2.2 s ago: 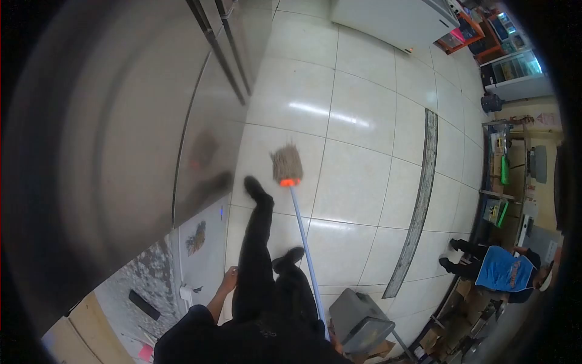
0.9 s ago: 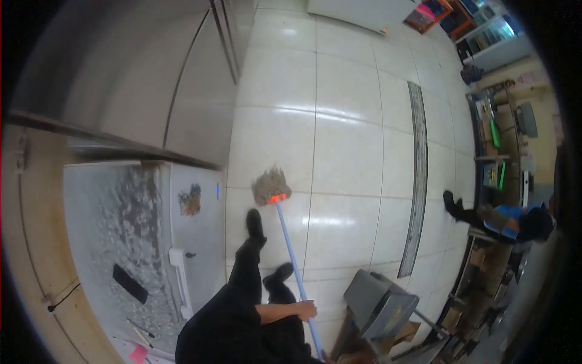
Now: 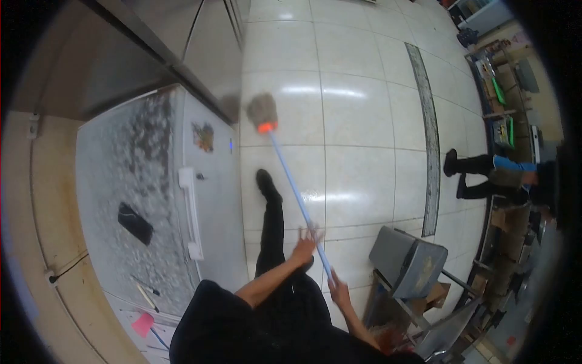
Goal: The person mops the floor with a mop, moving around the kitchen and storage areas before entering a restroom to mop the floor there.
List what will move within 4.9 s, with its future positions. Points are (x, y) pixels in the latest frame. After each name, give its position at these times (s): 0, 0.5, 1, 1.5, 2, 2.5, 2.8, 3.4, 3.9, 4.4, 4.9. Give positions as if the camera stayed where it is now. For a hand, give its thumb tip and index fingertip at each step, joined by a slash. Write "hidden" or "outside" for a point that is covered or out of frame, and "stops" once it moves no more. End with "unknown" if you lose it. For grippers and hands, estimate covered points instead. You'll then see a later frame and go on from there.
mop with light blue handle and orange head clamp: (291, 182) (290, 192) (292, 217) (309, 299) (272, 139) (317, 317) (324, 301) (341, 212) (339, 338) (397, 213) (367, 342)
left hand: (308, 249)/(317, 236) (299, 241)/(301, 234) (294, 287)/(293, 273) (319, 349)/(321, 347) (257, 282)/(247, 273) (315, 356)/(324, 355) (327, 330)/(331, 329) (270, 318)/(269, 307) (282, 361)/(283, 355) (304, 339)/(303, 335) (347, 362)/(359, 358)
right hand: (329, 278)/(333, 265) (310, 277)/(315, 267) (311, 275)/(314, 266) outside (295, 186)/(298, 180) outside outside/(335, 359) (346, 272)/(352, 264) outside (388, 242)/(388, 237) outside

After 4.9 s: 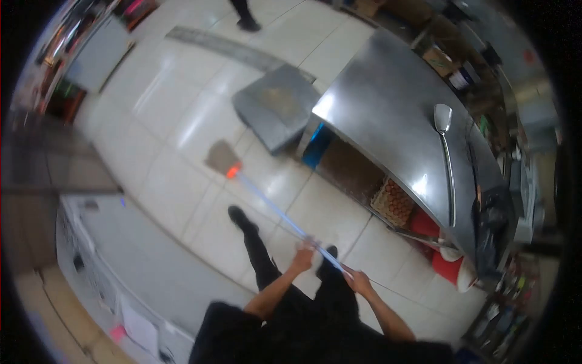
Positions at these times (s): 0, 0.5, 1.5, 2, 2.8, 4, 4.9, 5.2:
mop with light blue handle and orange head clamp: (277, 211) (309, 230) (420, 317) (409, 316) (396, 293) (341, 256) (436, 336) (432, 324)
left hand: (311, 259)/(316, 241) (346, 262)/(347, 259) (411, 330)/(414, 329) (410, 333)/(411, 331) (397, 304)/(396, 303) (322, 247)/(322, 244) (426, 339)/(428, 339) (426, 332)/(427, 331)
right hand: (344, 271)/(342, 261) (383, 284)/(383, 286) (443, 359)/(436, 363) (441, 361)/(435, 363) (438, 330)/(434, 333) (388, 277)/(383, 284) outside/(438, 363) (450, 360)/(446, 362)

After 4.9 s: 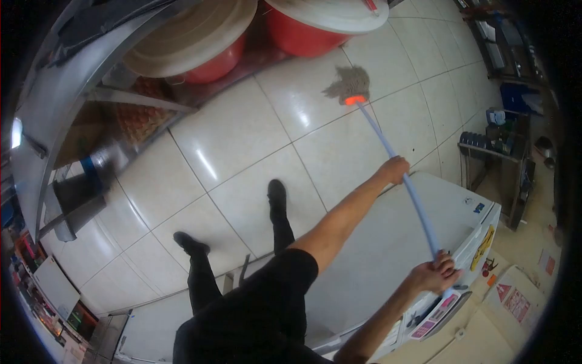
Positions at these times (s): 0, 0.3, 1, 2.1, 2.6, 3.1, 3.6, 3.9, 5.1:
mop with light blue handle and orange head clamp: (400, 171) (305, 192) (153, 244) (230, 215) (199, 236) (444, 183) (252, 245) (144, 290) (178, 294)
left hand: (399, 180)/(402, 175) (339, 203)/(337, 198) (171, 233)/(169, 232) (251, 209)/(248, 207) (210, 227)/(206, 225) (434, 193)/(436, 188) (288, 234)/(284, 233) (155, 269)/(154, 266) (213, 308)/(201, 315)
right hand: (462, 270)/(444, 274) (455, 297)/(434, 314) (171, 253)/(180, 266) (342, 204)/(340, 225) (259, 237)/(261, 253) (507, 253)/(495, 262) (401, 255)/(393, 266) (142, 294)/(144, 293) (217, 284)/(212, 275)

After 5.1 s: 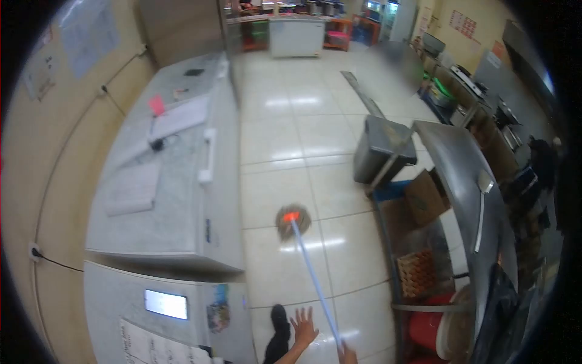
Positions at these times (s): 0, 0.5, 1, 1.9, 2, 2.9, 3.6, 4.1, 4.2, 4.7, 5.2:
mop with light blue handle and orange head clamp: (314, 276) (320, 283) outside outside outside outside (286, 363) outside outside outside outside
left hand: (317, 329)/(311, 312) (324, 363)/(314, 350) outside outside outside outside outside outside outside outside outside
right hand: (335, 340)/(338, 333) (348, 337)/(349, 330) outside outside outside outside outside outside unknown

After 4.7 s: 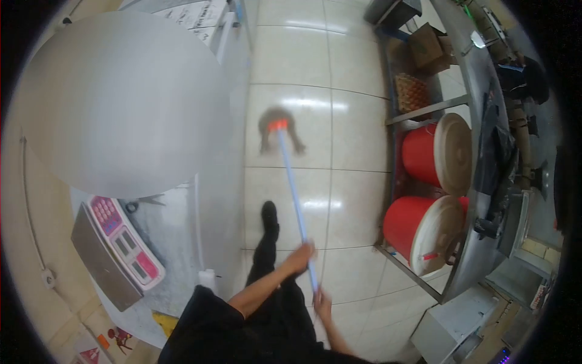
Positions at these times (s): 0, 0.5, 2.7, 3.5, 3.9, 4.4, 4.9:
mop with light blue handle and orange head clamp: (296, 198) (281, 170) (342, 225) (318, 361) (299, 297) (280, 305) (284, 355)
left hand: (309, 257)/(310, 251) (286, 264)/(278, 246) (264, 346)/(264, 341) outside (291, 348)/(292, 342) (274, 361)/(271, 355) outside
right hand: (318, 286)/(320, 278) (305, 232)/(304, 235) (339, 257)/(342, 250) outside (307, 340)/(311, 334) (296, 337)/(299, 330) outside

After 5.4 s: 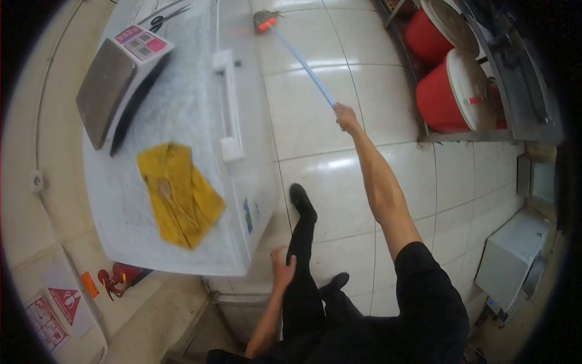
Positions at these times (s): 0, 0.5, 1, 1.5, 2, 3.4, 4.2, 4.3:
mop with light blue handle and orange head clamp: (301, 62) (380, 296) (370, 208) (392, 251) (436, 363) (534, 207) (515, 256) (504, 275)
dark drinking bottle: (501, 40) (501, 40) (501, 40) (501, 40) (501, 40) (498, 46) (516, 190) (473, 265)
left hand: (294, 255)/(285, 245) (312, 324)/(309, 316) (306, 333)/(303, 329) (386, 318)/(386, 309) (400, 350)/(403, 341) (518, 64)/(514, 47) (537, 207)/(535, 199) (494, 276)/(486, 278)
right hand: (335, 108)/(334, 116) (393, 362)/outside (382, 266)/(384, 255) (411, 298)/(410, 291) (470, 359)/(466, 361) (536, 199)/(533, 207) (543, 219)/(540, 226) (547, 234)/(542, 240)

